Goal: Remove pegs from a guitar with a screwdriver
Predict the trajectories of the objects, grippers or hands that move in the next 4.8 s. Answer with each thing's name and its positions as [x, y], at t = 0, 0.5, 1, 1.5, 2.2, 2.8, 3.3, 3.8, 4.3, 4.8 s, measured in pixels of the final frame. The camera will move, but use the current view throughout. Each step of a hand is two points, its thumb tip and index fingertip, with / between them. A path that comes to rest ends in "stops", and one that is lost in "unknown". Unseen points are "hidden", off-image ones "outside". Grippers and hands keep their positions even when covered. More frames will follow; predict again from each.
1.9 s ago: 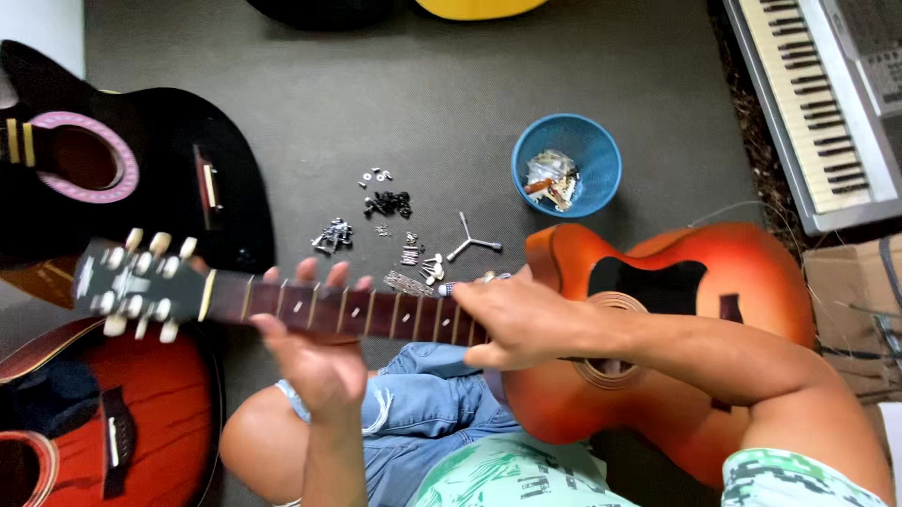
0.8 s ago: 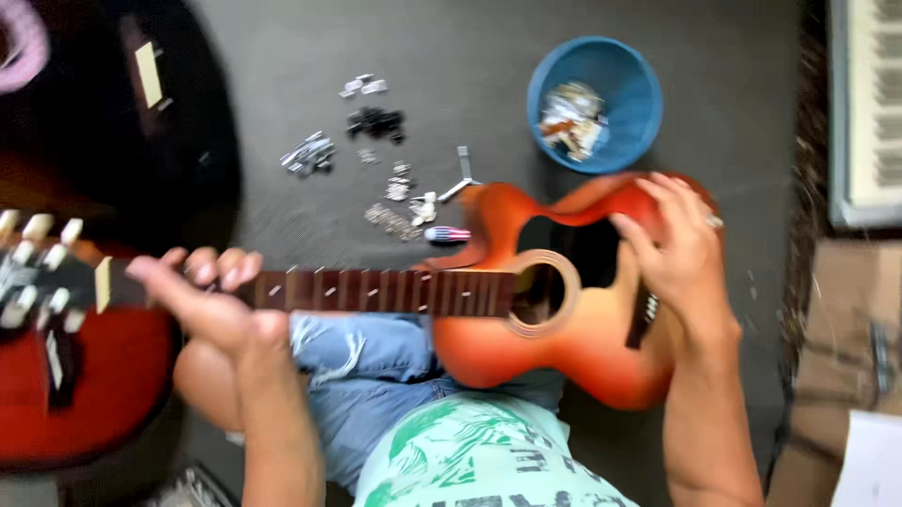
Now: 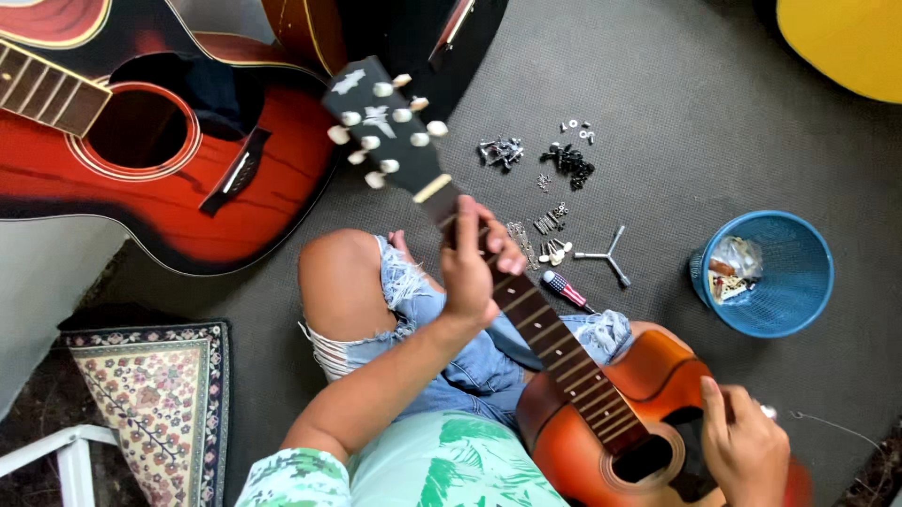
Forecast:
small white tuning peg bushing ring: [389, 166] [453, 215] [441, 232] [447, 240] [439, 239] [440, 237] [440, 235] [445, 231] stops
small white tuning peg bushing ring: [369, 142] [435, 190] [422, 210] [428, 216] [420, 216] [422, 215] [421, 212] [428, 207] stops
left hand: [467, 205]/[488, 225] [521, 255]/[537, 272] [366, 206]/[383, 169] [379, 176]/[412, 169] [377, 169]/[413, 178] [410, 194]/[370, 147] [405, 224]/[401, 219] [415, 225]/[408, 212] [434, 242]/[428, 230] [444, 249]/[442, 227]
right hand: [706, 388]/[714, 407] [648, 365]/[656, 339] [538, 375]/[560, 329] stops

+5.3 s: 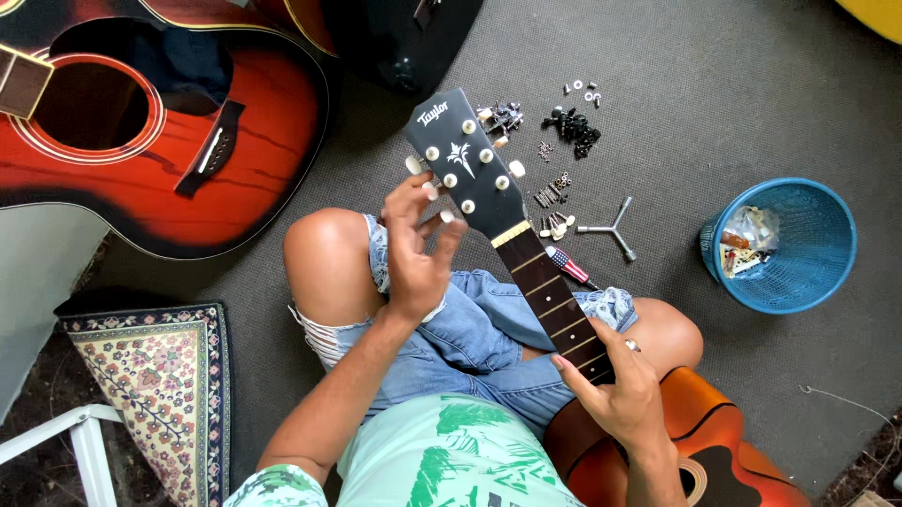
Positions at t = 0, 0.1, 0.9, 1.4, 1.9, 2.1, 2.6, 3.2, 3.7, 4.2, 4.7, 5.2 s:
small white tuning peg bushing ring: [468, 206] [467, 207] [461, 208] [468, 209] [460, 215] [458, 216] [455, 220] [458, 220] [457, 218] [455, 219] hidden hidden
small white tuning peg bushing ring: [450, 180] [449, 180] [438, 181] hidden hidden hidden hidden hidden hidden hidden [426, 194] [426, 194]
left hand: [456, 224]/[433, 195] [426, 202]/[399, 178] [455, 208]/[453, 196] [456, 213]/[453, 199] [445, 215]/[435, 196] [435, 215]/[434, 198] [443, 226]/[439, 210] [440, 222]/[438, 208] [438, 227]/[441, 205] [436, 224]/[435, 206] [398, 279]/[401, 267] [511, 224]/[495, 226]
right hand: [561, 362]/[591, 322] [560, 362]/[589, 322] [550, 356]/[577, 316] [551, 355]/[579, 314] [544, 358]/[571, 313] [541, 357]/[569, 312] [541, 359]/[570, 315] [543, 360]/[573, 317] [542, 359]/[571, 315] [542, 362]/[573, 317] [544, 358]/[574, 317] [547, 357]/[570, 314]

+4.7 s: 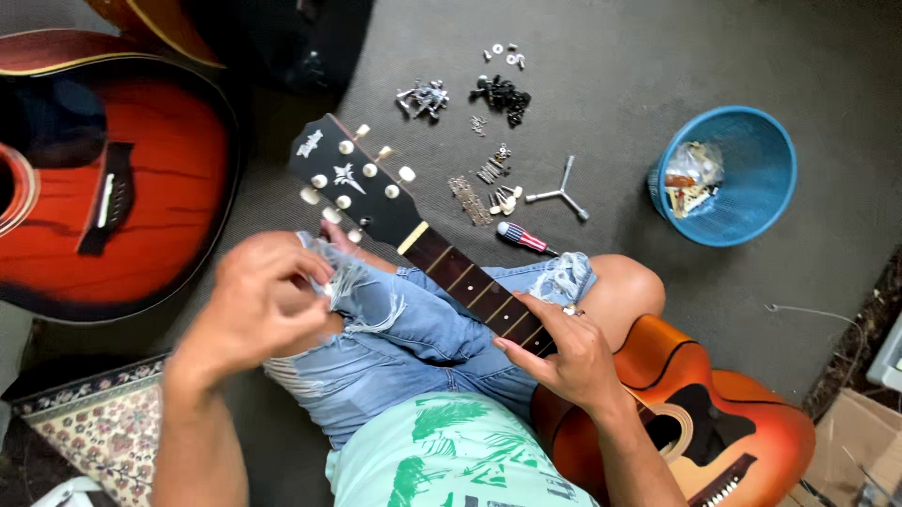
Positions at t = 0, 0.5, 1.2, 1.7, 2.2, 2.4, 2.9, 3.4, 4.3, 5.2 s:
orange sunburst acoustic guitar: [585, 373] [585, 376] [580, 376] [580, 378] [582, 376] [579, 376] [578, 386] stops
small white tuning peg bushing ring: hidden hidden [457, 161] [437, 157] [413, 151] stops
left hand: [326, 301]/[325, 287] [452, 209]/[439, 213] [385, 198]/[381, 188] [419, 154]/[415, 146] [327, 211]/[356, 166] [287, 211]/[293, 207] [384, 201]/[381, 187] [384, 197]/[369, 188] [383, 180]/[374, 180] [384, 189]/[369, 182]

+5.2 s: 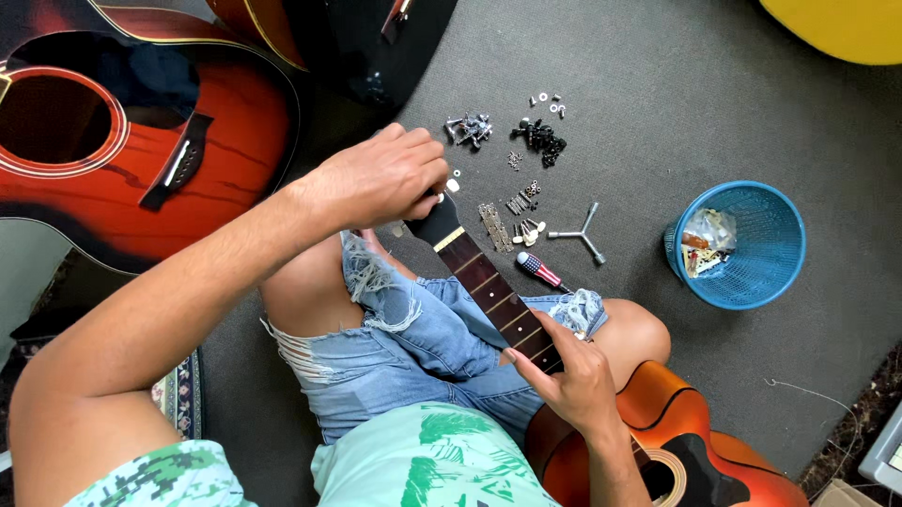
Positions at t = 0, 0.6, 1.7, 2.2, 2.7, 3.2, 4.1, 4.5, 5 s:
left hand: [437, 194]/[425, 185] [374, 189]/[371, 174] [390, 208]/[378, 196] [394, 207]/[381, 202] [393, 208]/[385, 197] [396, 210]/[382, 199] [376, 257]/[370, 256] [460, 257]/[431, 260] [463, 171]/[445, 173]

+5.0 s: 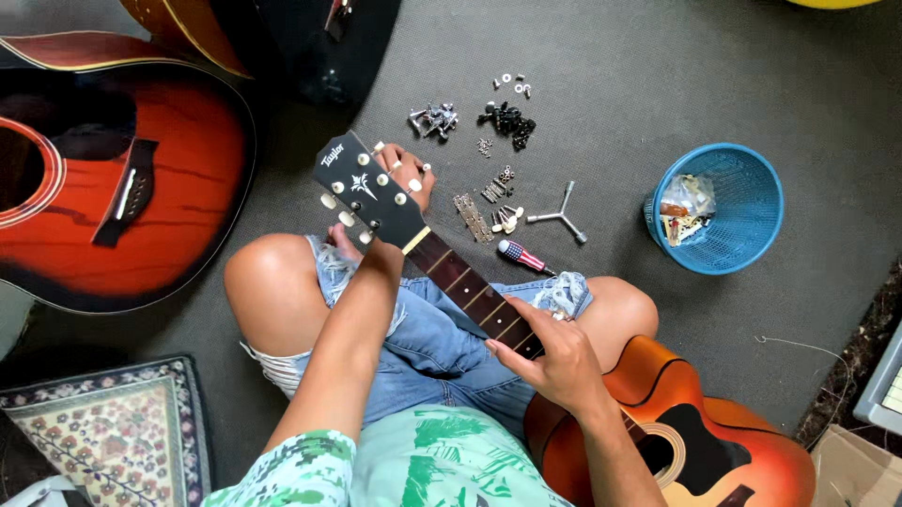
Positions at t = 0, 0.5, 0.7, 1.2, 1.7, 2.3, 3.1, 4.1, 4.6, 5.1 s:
left hand: [429, 164]/[411, 168] [423, 163]/[408, 163] [414, 197]/[406, 197] [310, 199]/[307, 185] [349, 200]/[342, 186] [343, 189]/[334, 185] [347, 197]/[334, 184] [340, 198]/[338, 185] [341, 201]/[341, 188] [339, 201]/[340, 169]
right hand: [491, 343]/[503, 297] [484, 343]/[500, 297] [490, 344]/[509, 297] [501, 345]/[519, 297] [503, 347]/[519, 302] [502, 346]/[518, 300] [501, 344]/[517, 302] [503, 344]/[520, 301] [503, 347]/[519, 301] [514, 357]/[531, 300]

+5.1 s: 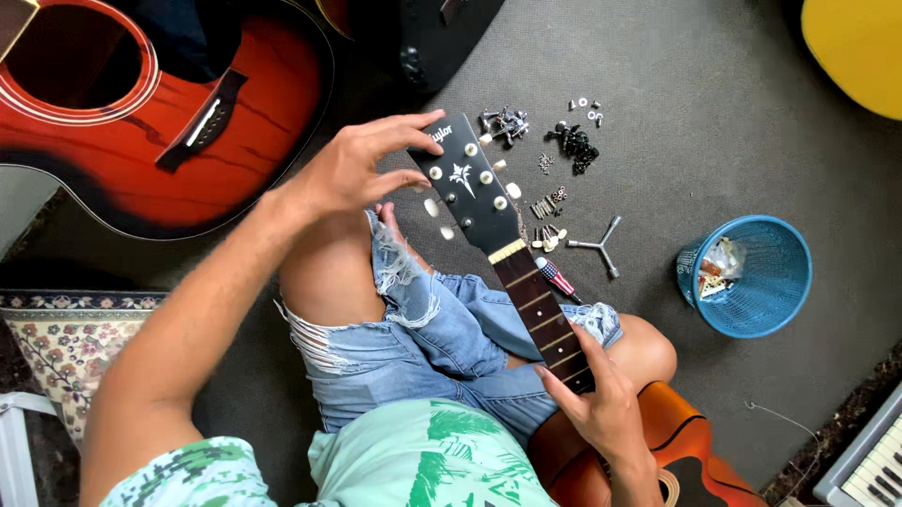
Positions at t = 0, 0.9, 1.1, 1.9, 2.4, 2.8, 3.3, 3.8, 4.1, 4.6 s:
orange sunburst acoustic guitar: [606, 430] [565, 383] [566, 374] [572, 388] [578, 389] [581, 390] stops
left hand: [425, 184]/[436, 152] [417, 201]/[422, 179] [423, 200]/[423, 179] [409, 190]/[409, 185] [415, 193]/[411, 185] [413, 194]/[425, 170] [418, 171]/[430, 165] [428, 180]/[415, 172] [426, 178]/[416, 172] [428, 186]/[416, 171]
right hand: [543, 377]/[573, 325] [495, 311]/[522, 254] [492, 307]/[521, 252] [493, 307]/[515, 256] [493, 305]/[517, 256] stops

